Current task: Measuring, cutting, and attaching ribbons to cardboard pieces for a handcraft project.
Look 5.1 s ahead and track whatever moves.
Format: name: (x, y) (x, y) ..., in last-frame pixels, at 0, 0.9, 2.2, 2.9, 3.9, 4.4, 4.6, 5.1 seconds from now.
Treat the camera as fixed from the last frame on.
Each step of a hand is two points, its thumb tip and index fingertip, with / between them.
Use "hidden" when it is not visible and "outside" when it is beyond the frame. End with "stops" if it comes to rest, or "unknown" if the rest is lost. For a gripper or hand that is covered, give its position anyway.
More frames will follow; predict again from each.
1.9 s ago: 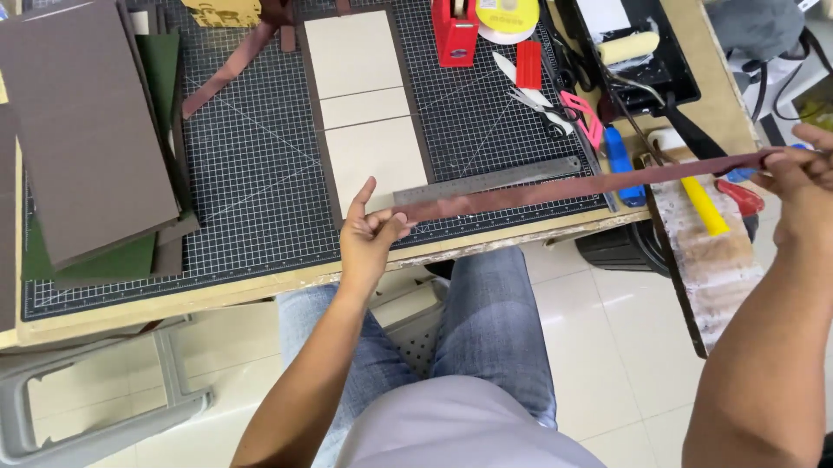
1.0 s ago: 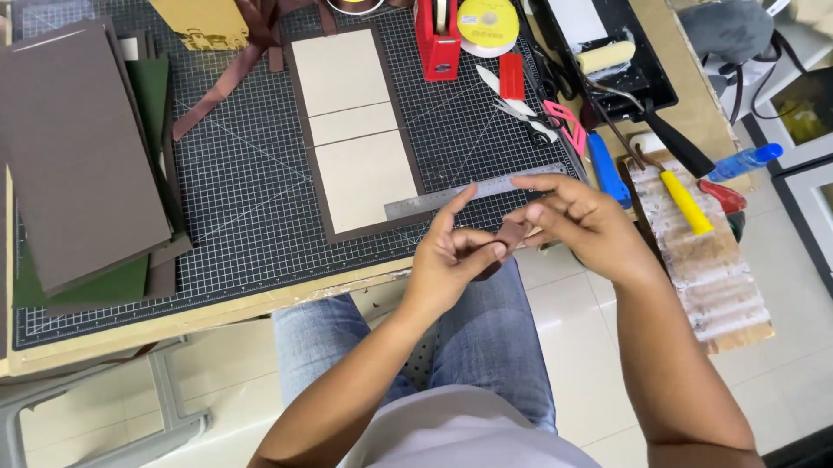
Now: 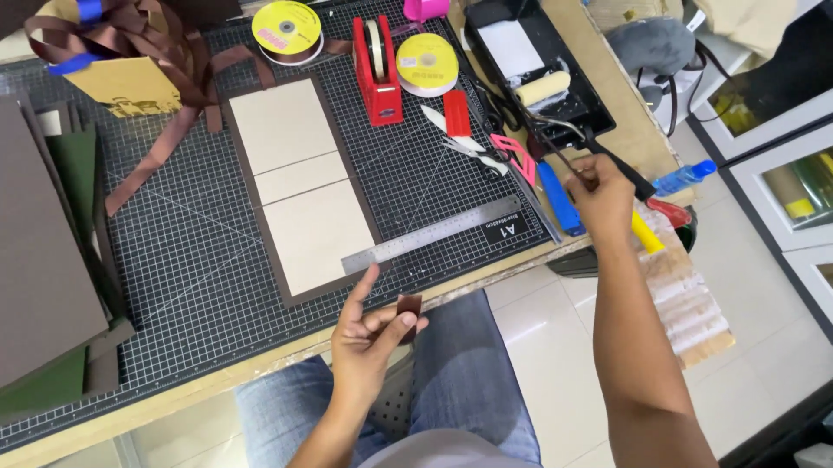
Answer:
brown satin ribbon strip: (409, 312) (385, 285) (369, 295) (356, 300) stops
thin brown paintbrush: (560, 156) (533, 53) (504, 298) (448, 312) (461, 295) (461, 291) (453, 290) (453, 294)
left hand: (407, 323)/(370, 268) (385, 293)/(352, 247) (375, 307)/(320, 256) (364, 318)/(302, 266) stops
right hand: (569, 178)/(574, 167) (539, 40)/(536, 53) (482, 289)/(463, 287) (416, 299)/(410, 298) (425, 284)/(418, 288) stops

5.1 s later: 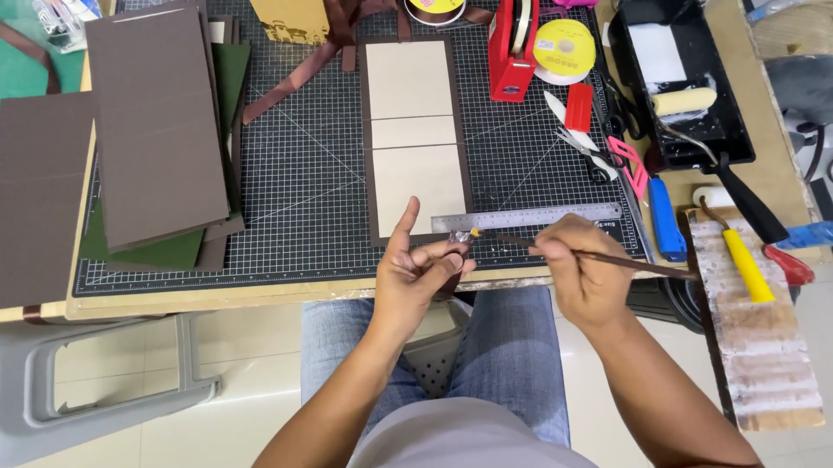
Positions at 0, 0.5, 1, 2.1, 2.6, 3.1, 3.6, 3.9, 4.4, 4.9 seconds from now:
brown satin ribbon strip: (458, 246) (460, 249) (460, 250) (456, 255) (458, 253) (457, 255) (458, 251) (458, 248) (476, 282) (428, 310)
thin brown paintbrush: (586, 255) (581, 261) (587, 268) (556, 274) (580, 261) (669, 230) (711, 165) (699, 167) (679, 183) (679, 183)
left hand: (457, 264)/(416, 204) (459, 266)/(417, 205) (457, 268)/(416, 206) (457, 271)/(413, 206) (457, 272)/(413, 207) (454, 271)/(412, 210) (457, 271)/(407, 202) (456, 266)/(397, 198) (462, 295)/(391, 207) (428, 294)/(392, 232)
right hand: (549, 242)/(537, 246) (547, 248)/(534, 252) (557, 250)/(539, 253) (528, 253)/(511, 254) (549, 244)/(533, 249) (657, 211)/(633, 221) (719, 153)/(712, 161) (680, 160)/(694, 166) (472, 281)/(456, 257) (432, 297)/(428, 288)

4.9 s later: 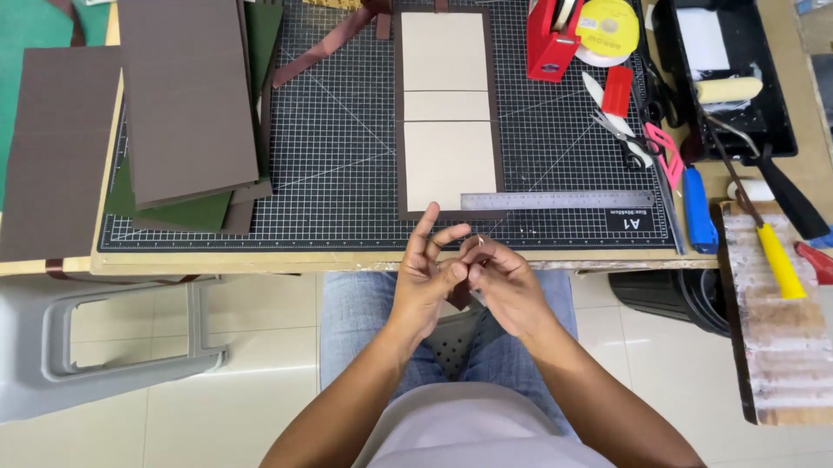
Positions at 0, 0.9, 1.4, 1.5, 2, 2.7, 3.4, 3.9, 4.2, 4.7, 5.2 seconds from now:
brown satin ribbon strip: (463, 283) (460, 242) (460, 249) stops
left hand: (467, 266)/(429, 204) (422, 231)/(402, 188) (432, 223)/(422, 182) (432, 223)/(424, 183) (428, 223)/(419, 182) (431, 227)/(436, 180) (425, 224)/(429, 176) (431, 227)/(443, 180) stops
right hand: (469, 271)/(463, 262) (461, 229)/(478, 228) (457, 228)/(484, 224) (458, 228)/(484, 223) (459, 228)/(486, 223) (459, 228)/(487, 222) (457, 226)/(485, 220) (458, 227)/(485, 222) (458, 227)/(484, 222) (460, 229)/(484, 226) (469, 284)/(489, 276)

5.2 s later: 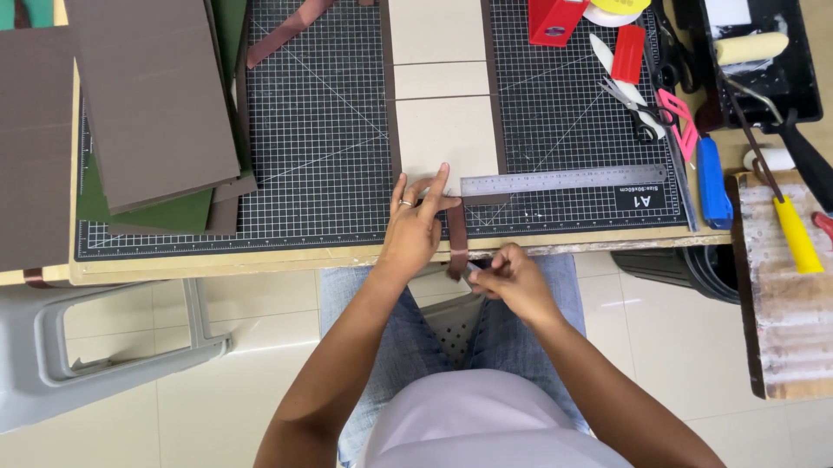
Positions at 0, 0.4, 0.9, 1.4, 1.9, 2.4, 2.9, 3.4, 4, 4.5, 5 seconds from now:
steel ruler: (564, 179) (564, 179) (564, 182) (566, 160) (568, 152) stops
small piece of clear tape: hidden hidden hidden hidden hidden hidden hidden (571, 14) (500, 104) (460, 180) (462, 184)
left hand: (432, 218)/(443, 165) (407, 217)/(406, 167) (430, 223)/(439, 170) (435, 222)/(442, 170) (408, 222)/(398, 179) (410, 220)/(399, 177) (411, 220)/(401, 177) (412, 218)/(402, 174) (439, 172)/(410, 115) (453, 185)/(446, 107) (441, 190)/(407, 119)
right hand: (472, 274)/(492, 265) (539, 221)/(552, 214) (562, 190)/(571, 181) (566, 169)/(576, 160) outside/(584, 4) outside outside/(582, 1) (567, 11)/(566, 21) (541, 66)/(506, 108) (477, 154)/(469, 181) (481, 181)/(478, 179)

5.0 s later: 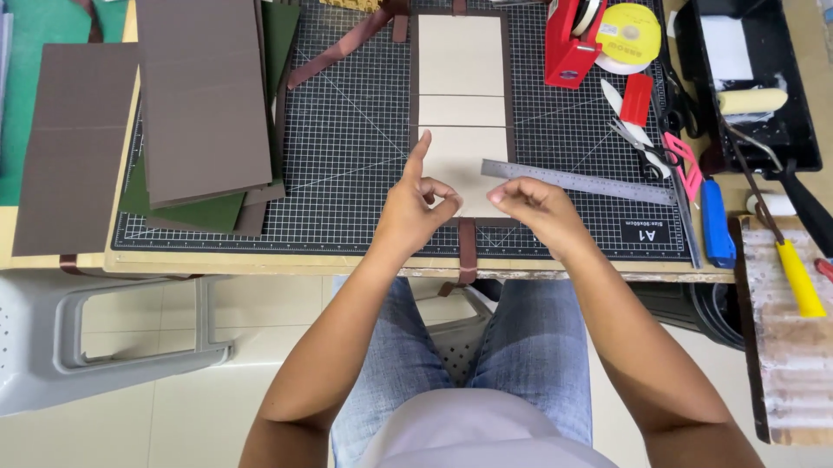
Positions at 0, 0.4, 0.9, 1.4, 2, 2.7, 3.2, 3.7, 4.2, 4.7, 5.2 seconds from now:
small piece of clear tape: (475, 200) (472, 210) (468, 214) (468, 215) (466, 216) (462, 216) hidden hidden hidden hidden hidden
left hand: (456, 204)/(429, 139) (459, 213)/(432, 154) (455, 214)/(438, 158) (456, 216)/(444, 158) (452, 218)/(426, 153) (448, 212)/(417, 161) (454, 213)/(415, 162) (451, 212)/(415, 164) (450, 214)/(414, 163) (435, 209)/(413, 163) (413, 225)/(389, 183)
right hand: (493, 198)/(490, 197) (486, 210)/(485, 207) (479, 214)/(484, 211) (479, 214)/(484, 211) (477, 216)/(489, 209) (471, 212)/(496, 195) (475, 216)/(496, 198) (479, 214)/(499, 196) (479, 216)/(498, 196) (465, 223)/(494, 199) (576, 177)/(589, 172)

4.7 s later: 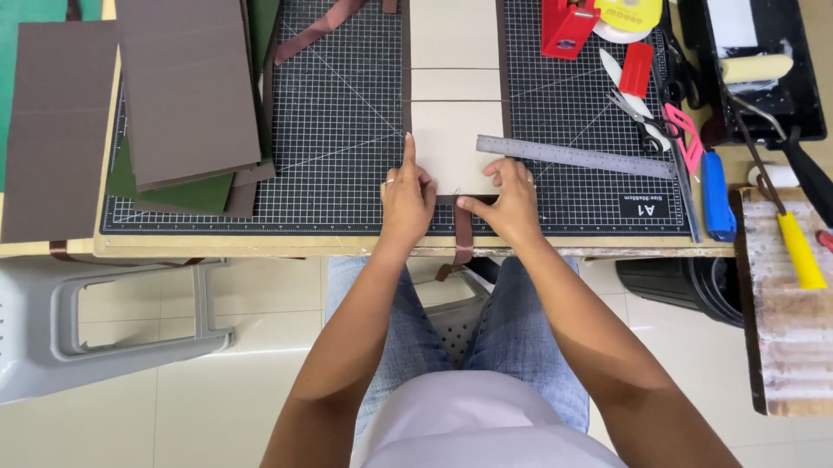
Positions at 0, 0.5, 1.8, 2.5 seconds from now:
brown satin ribbon strip: (463, 233) (463, 233) (437, 255) hidden
steel ruler: (575, 157) (580, 150) (603, 133) (603, 133)
brown cardboard cover with cream panels: (456, 88) (456, 88) (441, 120) (485, 169)
left hand: (430, 187)/(405, 139) (407, 203)/(381, 159) (408, 187)/(339, 164) (448, 280)/(390, 191)
right hand: (460, 199)/(489, 174) (573, 151)/(587, 145) (482, 193)/(502, 173) (515, 184)/(522, 152)

